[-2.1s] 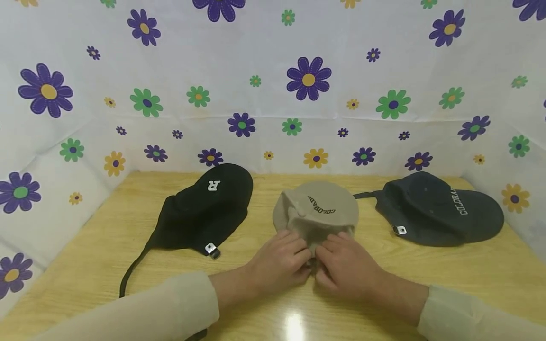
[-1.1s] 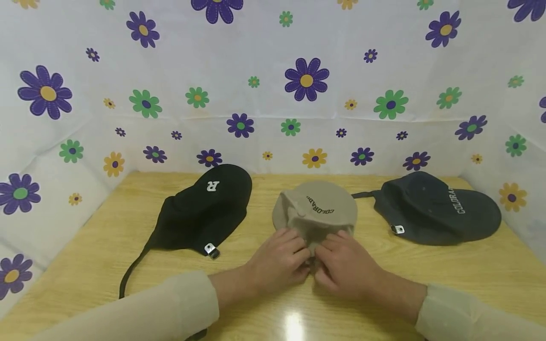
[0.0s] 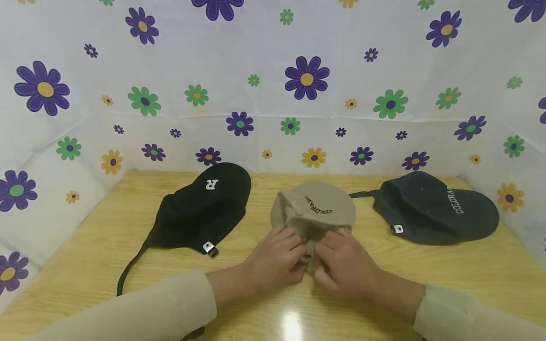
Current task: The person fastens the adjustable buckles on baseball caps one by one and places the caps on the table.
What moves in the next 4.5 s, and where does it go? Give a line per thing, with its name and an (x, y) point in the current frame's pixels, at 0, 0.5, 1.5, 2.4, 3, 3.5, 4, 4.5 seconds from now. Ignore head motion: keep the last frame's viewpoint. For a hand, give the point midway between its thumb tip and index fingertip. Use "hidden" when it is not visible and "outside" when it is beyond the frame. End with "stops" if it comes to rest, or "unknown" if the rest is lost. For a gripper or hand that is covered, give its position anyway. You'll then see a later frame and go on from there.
right hand: (309, 257) (305, 257) (306, 259) (310, 260) (308, 258) (295, 251) (299, 255) (300, 253)

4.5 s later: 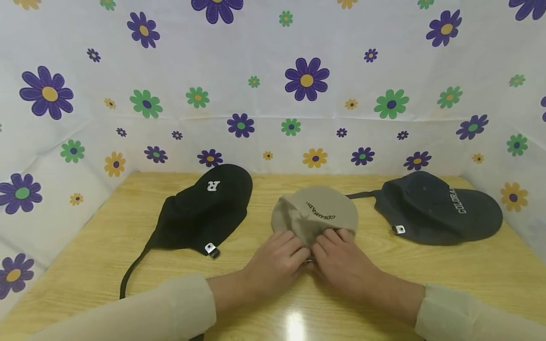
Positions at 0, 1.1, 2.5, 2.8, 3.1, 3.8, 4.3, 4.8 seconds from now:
beige Colorado baseball cap: (315, 219) (315, 220) (287, 220) (279, 217) (274, 214) (240, 203) stops
navy Colorado baseball cap: (436, 209) (436, 209) (436, 209) (437, 212) (434, 212) (371, 213) (337, 220) (331, 223)
black baseball cap with white R: (206, 210) (206, 210) (206, 210) (194, 213) (187, 213) (151, 212) stops
left hand: (299, 252) (304, 240) (272, 231) (265, 228) (257, 227) (226, 228) (247, 232) (268, 242)
right hand: (301, 254) (295, 253) (369, 232) (376, 235) (373, 234) (339, 252) (325, 268) (317, 273)

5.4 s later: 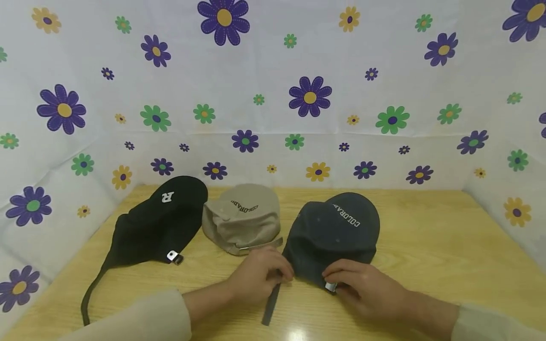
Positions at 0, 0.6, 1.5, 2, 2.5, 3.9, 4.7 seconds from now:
navy Colorado baseball cap: (332, 238) (333, 237) (334, 227) (333, 228) (331, 228) (323, 228) (320, 227)
left hand: (276, 268) (278, 270) (265, 251) (274, 254) (264, 264) (307, 287) (300, 264)
right hand: (318, 279) (317, 283) (317, 264) (319, 261) (323, 255) (322, 261) (316, 258)

